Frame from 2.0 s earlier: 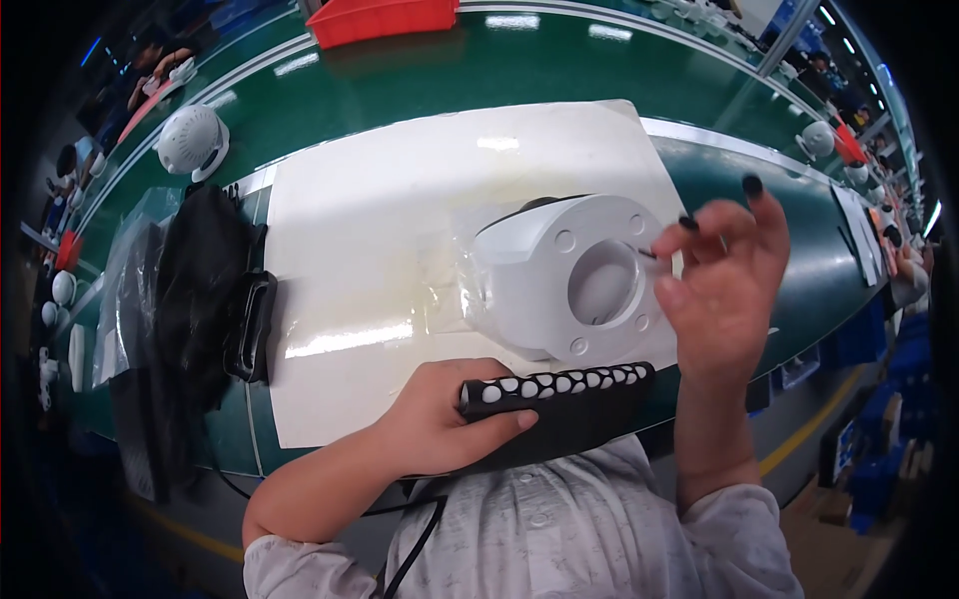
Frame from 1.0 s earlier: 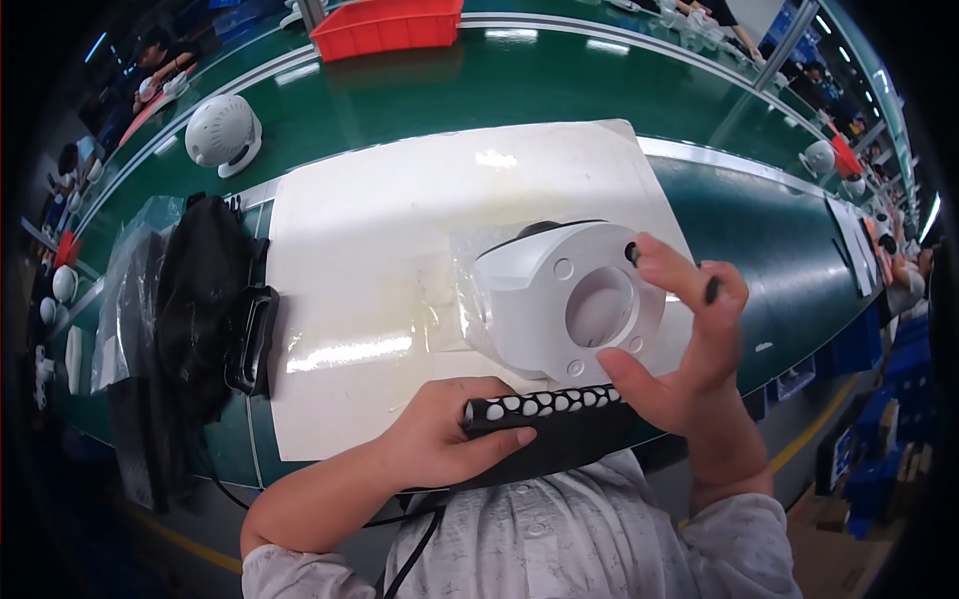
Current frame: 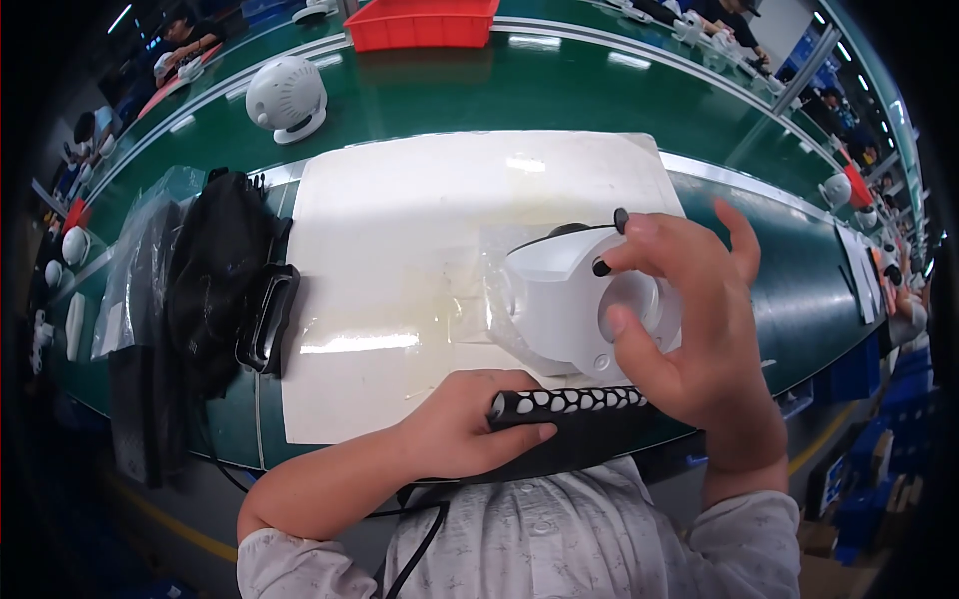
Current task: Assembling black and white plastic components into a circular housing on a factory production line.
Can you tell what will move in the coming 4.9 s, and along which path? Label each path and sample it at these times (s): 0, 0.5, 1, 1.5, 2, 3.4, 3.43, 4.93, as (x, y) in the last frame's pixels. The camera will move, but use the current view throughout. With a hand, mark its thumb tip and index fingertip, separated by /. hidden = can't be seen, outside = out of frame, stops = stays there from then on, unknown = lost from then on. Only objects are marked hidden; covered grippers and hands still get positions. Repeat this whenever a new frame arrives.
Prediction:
white fan housing with round base: (577, 299) (577, 299) (577, 299) (577, 299) (577, 299) (577, 299) (577, 299) (638, 68)
black sheet of adhesive pads: (572, 422) (572, 425) (563, 422) (560, 421) (544, 430) (602, 417) (601, 416) (555, 348)
round black rubber pad: (620, 220) (662, 322) (598, 363) (598, 358) (598, 358) (598, 358) (598, 358) hidden
left hand: (544, 434)/(548, 407) (538, 435)/(547, 407) (541, 429)/(549, 404) (541, 430)/(547, 404) (539, 438)/(537, 427) (578, 425)/(562, 416) (576, 425)/(561, 416) (516, 356)/(519, 344)
right hand: (638, 316)/(627, 233) (637, 362)/(650, 327) (604, 367)/(613, 365) (624, 397)/(611, 369) (577, 431)/(576, 415) (678, 352)/(683, 338) (678, 354)/(683, 337) (580, 77)/(588, 82)

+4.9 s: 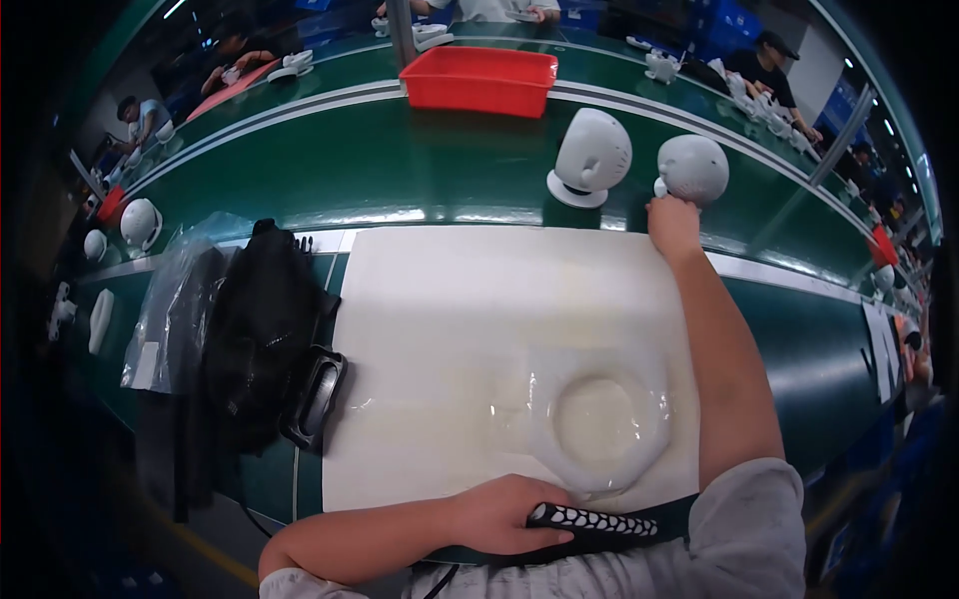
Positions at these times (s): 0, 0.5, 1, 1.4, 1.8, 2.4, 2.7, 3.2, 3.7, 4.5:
white fan housing with round base: (692, 171) (823, 380) stops
white fan housing with round base: (590, 156) (634, 158) (647, 432) stops
black sheet of adhesive pads: (592, 529) (594, 552) (607, 589) (627, 571) (644, 559) (639, 557) (637, 559) (635, 564) (619, 564) (625, 559)
left hand: (563, 535)/(564, 519) (561, 566)/(566, 547) (578, 594)/(584, 581) (600, 581)/(596, 572) (630, 566)/(636, 543) (616, 559)/(609, 555) (616, 561)/(606, 557) (613, 561)/(604, 554) stops
right hand: (644, 206)/(650, 211) (599, 210)/(611, 191) (738, 435)/(715, 430) (719, 547)/(723, 507) (669, 553)/(684, 539) (686, 541)/(697, 535) (682, 548)/(695, 539) (665, 555)/(697, 560) (667, 569)/(714, 582) (737, 479)/(789, 449)

